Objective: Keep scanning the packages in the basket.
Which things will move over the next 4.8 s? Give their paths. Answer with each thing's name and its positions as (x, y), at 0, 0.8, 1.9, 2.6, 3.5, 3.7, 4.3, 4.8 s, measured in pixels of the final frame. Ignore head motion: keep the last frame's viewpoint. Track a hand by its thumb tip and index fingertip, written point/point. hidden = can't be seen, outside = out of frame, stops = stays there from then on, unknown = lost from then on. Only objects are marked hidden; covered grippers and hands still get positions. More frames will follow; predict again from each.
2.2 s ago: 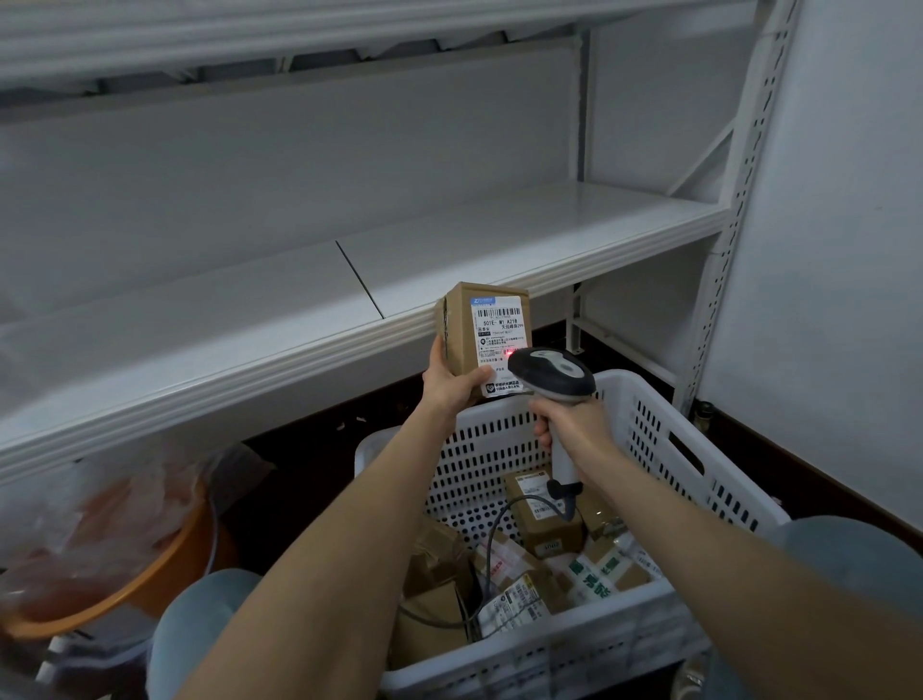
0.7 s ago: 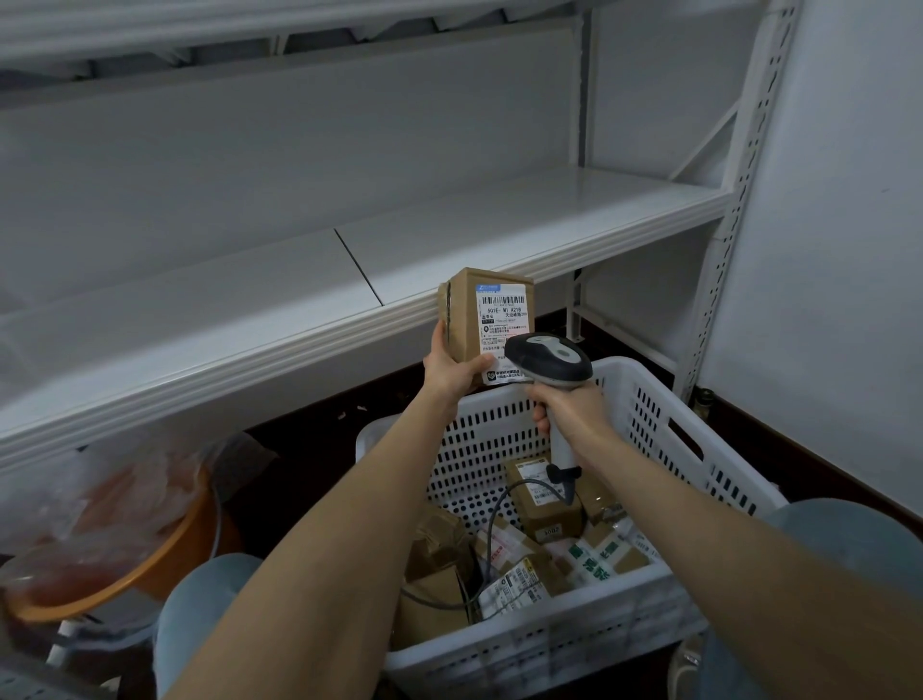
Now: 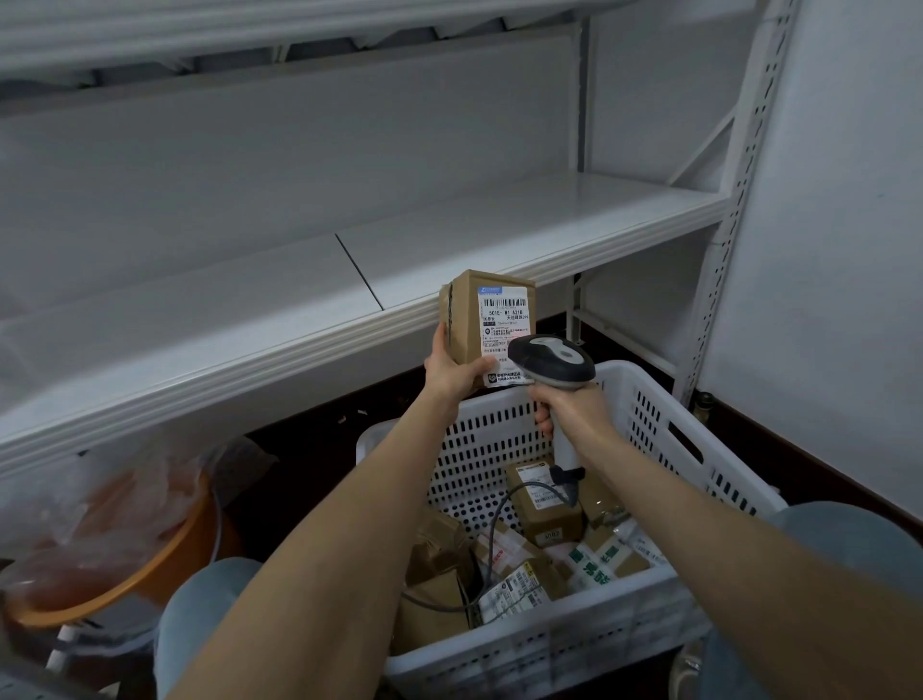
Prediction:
gray and black corded barcode scanner: (557, 384) (584, 356) (552, 379) (579, 360) (581, 359) (574, 370) (558, 380) (563, 378)
brown cardboard box with blue-marked shipping label: (489, 326) (516, 360) (490, 359) (497, 345) (506, 335) (492, 327) stops
left hand: (496, 362)/(448, 323) (513, 388)/(475, 351) (501, 365)/(447, 340) (496, 348)/(449, 337) (506, 364)/(459, 329) (496, 356)/(447, 325) stops
right hand: (530, 394)/(530, 400) (552, 351)/(561, 356) (526, 390)/(528, 393) (548, 360)/(555, 369) (549, 356)/(553, 359) (543, 373)/(543, 376) (532, 393)/(532, 396) (534, 386)/(536, 391)

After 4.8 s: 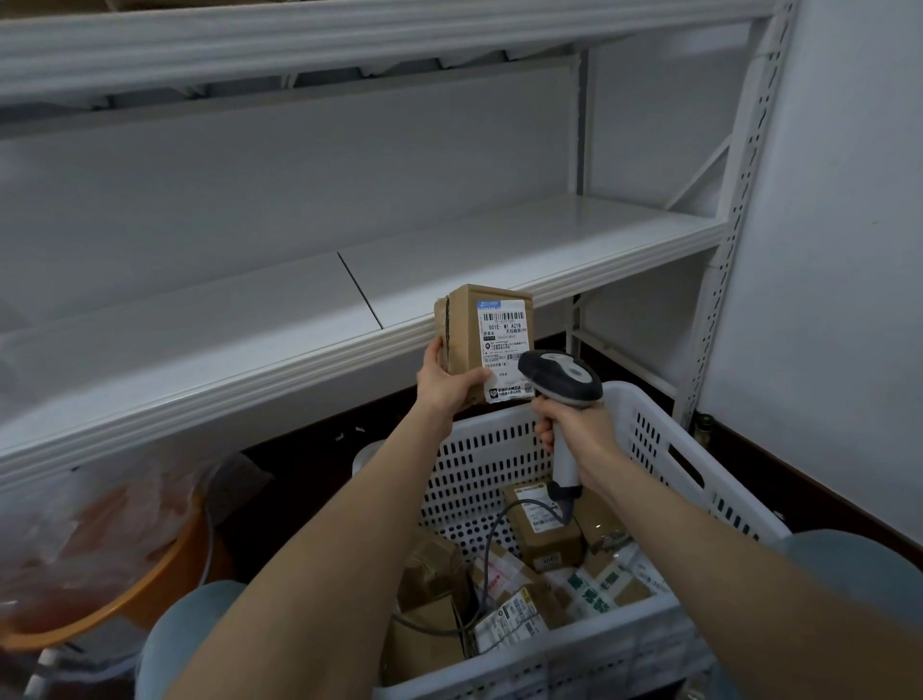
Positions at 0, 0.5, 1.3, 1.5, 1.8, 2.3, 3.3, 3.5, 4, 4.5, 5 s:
gray and black corded barcode scanner: (561, 400) (558, 401) (554, 403) (578, 394) (584, 389) (576, 390) (550, 358) (562, 375) (540, 417) (534, 419) (533, 419)
brown cardboard box with blue-marked shipping label: (486, 342) (485, 342) (483, 343) (492, 347) (494, 367) (504, 388) (505, 396) (477, 386) stops
left hand: (490, 375)/(440, 340) (490, 376)/(440, 340) (489, 376)/(439, 338) (487, 366)/(446, 356) (471, 350)/(484, 383) (474, 370)/(491, 402) (502, 379)/(512, 407) (462, 375)/(493, 397) (456, 379)/(506, 386) (455, 386)/(504, 388) (457, 386)/(507, 394)
right hand: (532, 407)/(534, 413) (529, 410)/(531, 413) (528, 418)/(529, 421) (547, 396)/(548, 405) (551, 384)/(555, 398) (545, 383)/(553, 391) (518, 352)/(529, 354) (530, 372)/(530, 379) (513, 421)/(513, 430) stops

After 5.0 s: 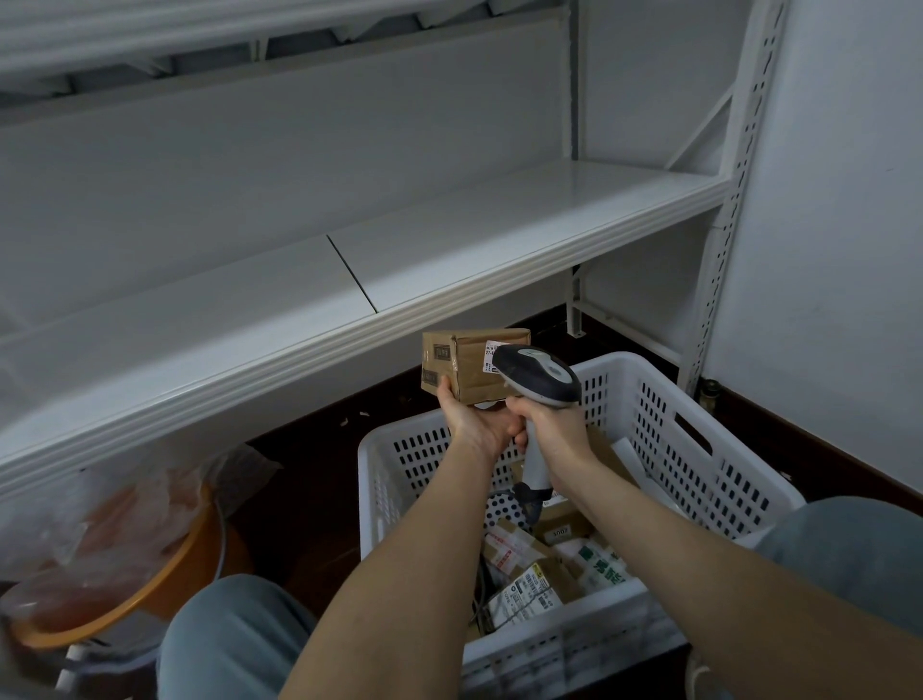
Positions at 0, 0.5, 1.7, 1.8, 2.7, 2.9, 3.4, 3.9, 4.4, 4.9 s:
gray and black corded barcode scanner: (537, 398) (540, 400) (567, 366) (564, 365) (536, 404) (535, 403) (530, 405) (578, 346) (592, 81) outside
brown cardboard box with blue-marked shipping label: (475, 365) (475, 367) (511, 386) (514, 389) (476, 378) (474, 379) (472, 377) (506, 335) (487, 22) outside
left hand: (456, 368)/(508, 374) (454, 365)/(505, 375) (482, 389)/(487, 379) (489, 369)/(501, 385) (464, 358)/(479, 398) (465, 357)/(480, 397) (463, 355)/(474, 398) (504, 341)/(505, 356) (485, 72)/(466, 69) outside
right hand: (511, 403)/(515, 413) (512, 402)/(515, 411) (534, 358)/(549, 362) (533, 361)/(546, 366) (516, 421)/(518, 425) (516, 423)/(518, 427) (512, 424)/(514, 431) (544, 343)/(562, 344) (535, 80)/(557, 85) outside

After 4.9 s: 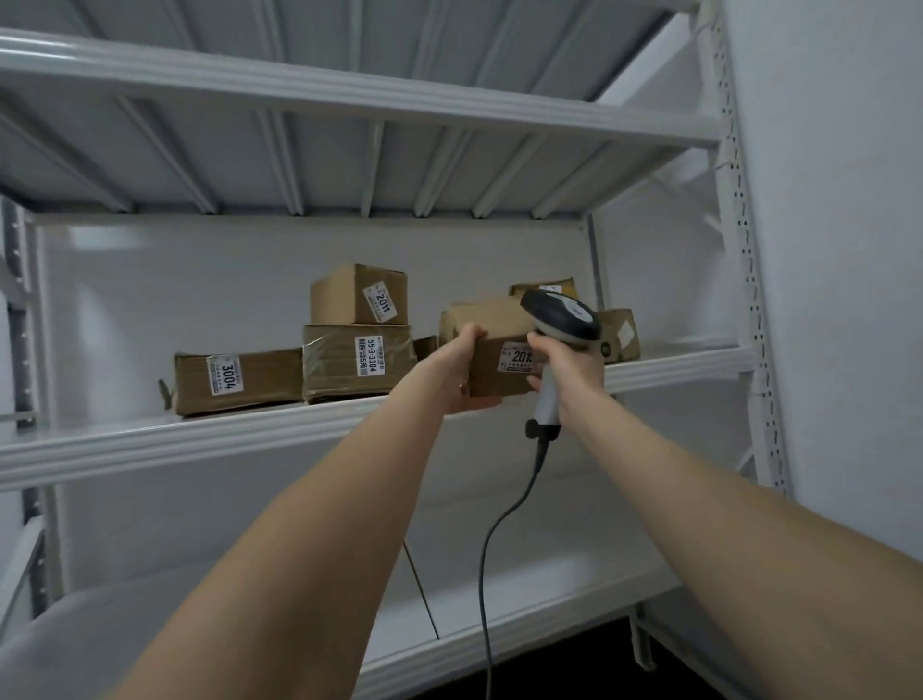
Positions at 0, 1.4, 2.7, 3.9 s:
gray and black corded barcode scanner: (557, 342) (535, 357) outside outside
brown cardboard box with blue-marked shipping label: (492, 345) (472, 354) hidden hidden
left hand: (489, 331)/(491, 366) (502, 380)/(507, 360) outside/(638, 698) outside
right hand: (526, 335)/(541, 339) (511, 343)/(530, 359) (668, 696)/outside outside

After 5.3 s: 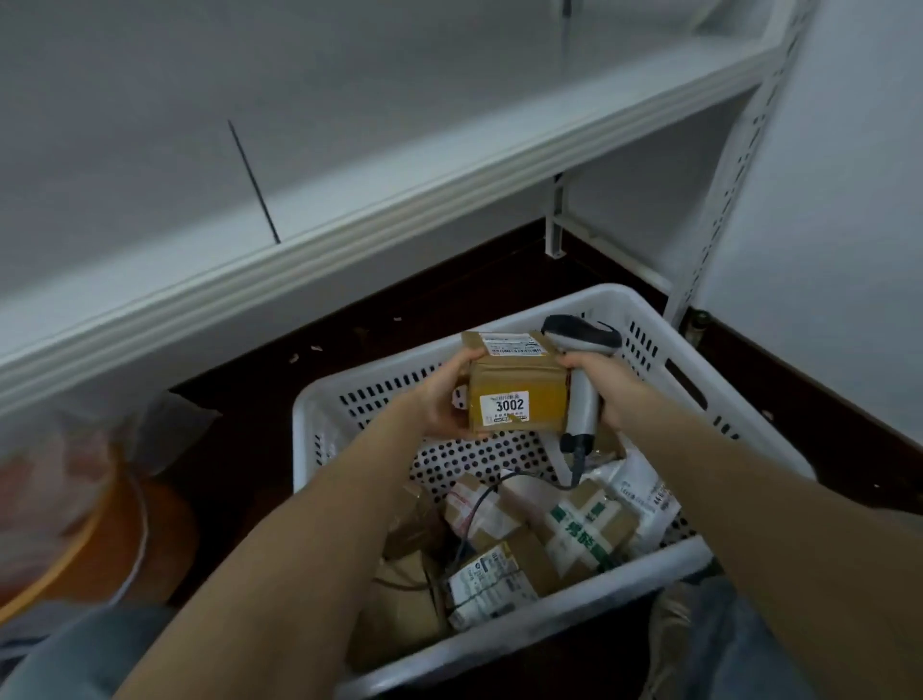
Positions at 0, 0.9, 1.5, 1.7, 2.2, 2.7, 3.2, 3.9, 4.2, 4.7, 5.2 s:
gray and black corded barcode scanner: (581, 364) (495, 392) (497, 404) (504, 405) (504, 402) (546, 370) (555, 356) (565, 342) (533, 354) (522, 366) (538, 343)
yellow-taped cardboard box labeled 3002: (515, 382) (433, 352) (441, 346) (445, 343) (455, 338) (454, 342) (477, 326) (478, 318) (473, 313) (469, 309) (473, 292)
left hand: (490, 353)/(494, 378) (406, 304)/(437, 352) (419, 303)/(430, 355) (424, 300)/(435, 351) (427, 298)/(439, 351) (446, 349)/(439, 349) (442, 370)/(422, 314) (486, 362)/(440, 318) (486, 363)/(434, 310) (488, 362)/(432, 308) (485, 353)/(427, 291)
right hand: (546, 361)/(557, 363) (470, 412)/(481, 424) (470, 424)/(481, 442) (481, 424)/(486, 444) (484, 425)/(489, 439) (505, 386)/(521, 390) (516, 363)/(534, 353) (524, 347)/(541, 342) (496, 366)/(501, 389) (487, 376)/(492, 394) (500, 352)/(504, 372)

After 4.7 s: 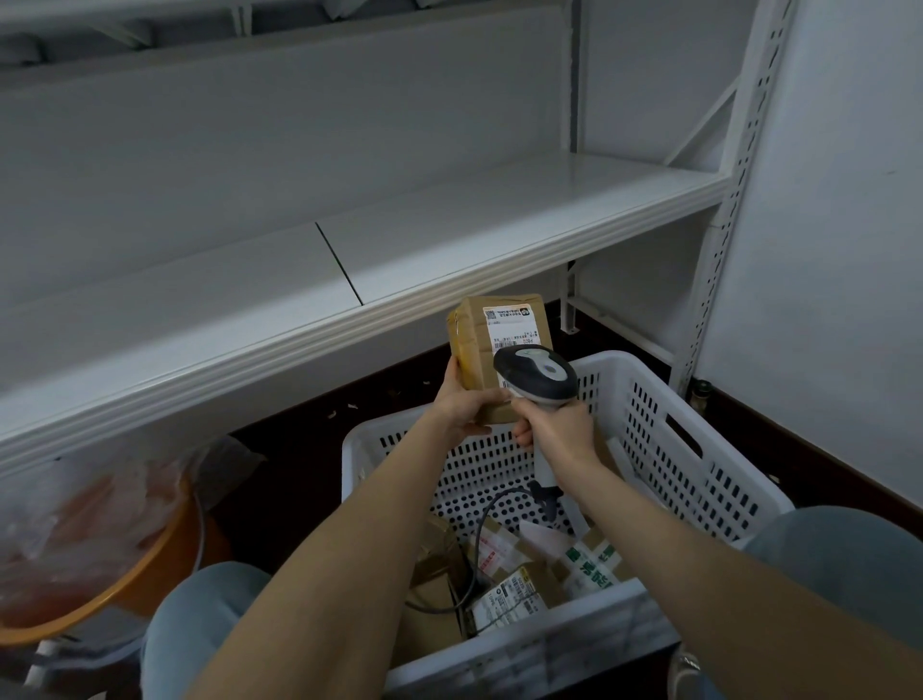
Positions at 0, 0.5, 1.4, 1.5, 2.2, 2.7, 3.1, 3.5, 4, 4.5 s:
gray and black corded barcode scanner: (538, 394) (549, 376) outside outside outside outside outside outside (628, 239) (628, 413)
yellow-taped cardboard box labeled 3002: (498, 355) (502, 342) outside outside outside outside outside outside hidden hidden
left hand: (511, 395)/(469, 356) (510, 386)/(466, 343) outside outside outside outside outside outside (558, 249)/(569, 242) (536, 421)/(539, 421)
right hand: (512, 402)/(515, 415) (521, 383)/(524, 397) outside outside outside outside outside outside (595, 228)/(597, 242) (607, 399)/(602, 410)

